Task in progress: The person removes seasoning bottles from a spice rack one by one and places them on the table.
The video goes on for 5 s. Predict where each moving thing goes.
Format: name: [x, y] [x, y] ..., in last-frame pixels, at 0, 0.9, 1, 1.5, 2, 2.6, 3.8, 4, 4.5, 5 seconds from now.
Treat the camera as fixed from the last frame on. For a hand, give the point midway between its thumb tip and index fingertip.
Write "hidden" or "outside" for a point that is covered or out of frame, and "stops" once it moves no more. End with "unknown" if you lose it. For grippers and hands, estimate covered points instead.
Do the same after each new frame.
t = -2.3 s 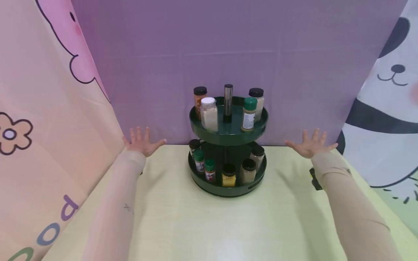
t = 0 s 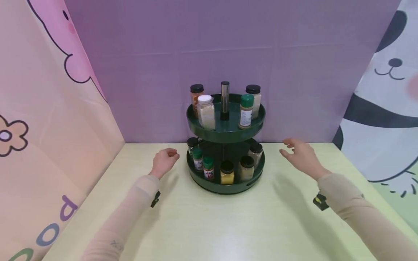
black-lidded jar of grayish seasoning: [255, 154] [255, 154] [255, 154] [255, 154] [255, 154] [255, 154] [259, 147] [260, 146] [268, 144] [280, 145]
left hand: [178, 152] [191, 159] stops
right hand: [283, 146] [271, 151] [269, 151] [258, 149] [255, 153] [256, 154] [258, 145] [260, 144] [268, 142] [280, 142]

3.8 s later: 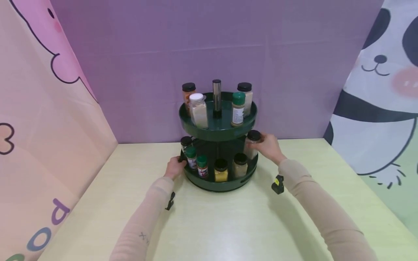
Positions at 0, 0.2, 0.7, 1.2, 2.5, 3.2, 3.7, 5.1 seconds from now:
black-lidded jar of grayish seasoning: [251, 144] [253, 144] [261, 142] [273, 141] [298, 146] [307, 149] [308, 154] [307, 157]
right hand: [251, 142] [252, 141] [261, 139] [272, 139] [299, 142] [308, 146] [309, 151] [309, 154]

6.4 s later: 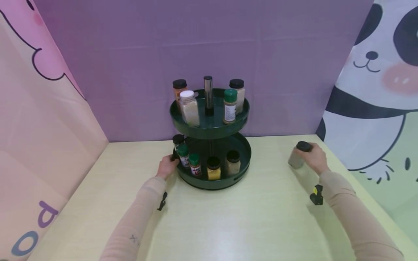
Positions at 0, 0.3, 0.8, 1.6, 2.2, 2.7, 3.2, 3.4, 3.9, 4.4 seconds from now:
right hand: [302, 146] [304, 142] [303, 135] [289, 131] [277, 132] [270, 134] [266, 137] [264, 138] [258, 140] unknown

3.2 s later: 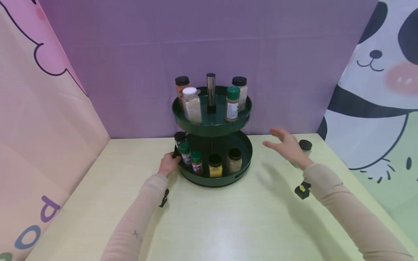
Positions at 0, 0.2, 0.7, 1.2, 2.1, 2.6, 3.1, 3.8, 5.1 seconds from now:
right hand: [268, 135] [266, 136] [260, 139] unknown

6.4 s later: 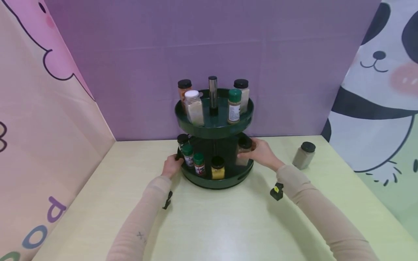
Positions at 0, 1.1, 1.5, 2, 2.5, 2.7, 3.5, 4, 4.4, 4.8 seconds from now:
black-lidded jar of brown seasoning: [244, 152] [264, 147] [271, 147] [279, 151] [284, 153] [284, 155] [283, 158] stops
right hand: [241, 149] [261, 142] [269, 144] [278, 149] [283, 151] [284, 153] stops

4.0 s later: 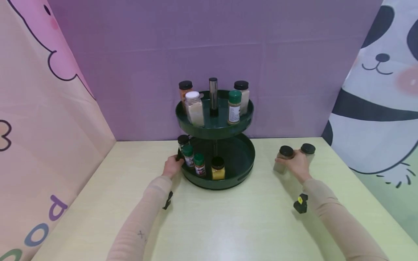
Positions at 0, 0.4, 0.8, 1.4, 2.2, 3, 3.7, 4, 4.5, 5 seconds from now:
right hand: [283, 157] [283, 158] [283, 157] [285, 152] [286, 139] [261, 141] [240, 153] [232, 157] [223, 164] [218, 168]

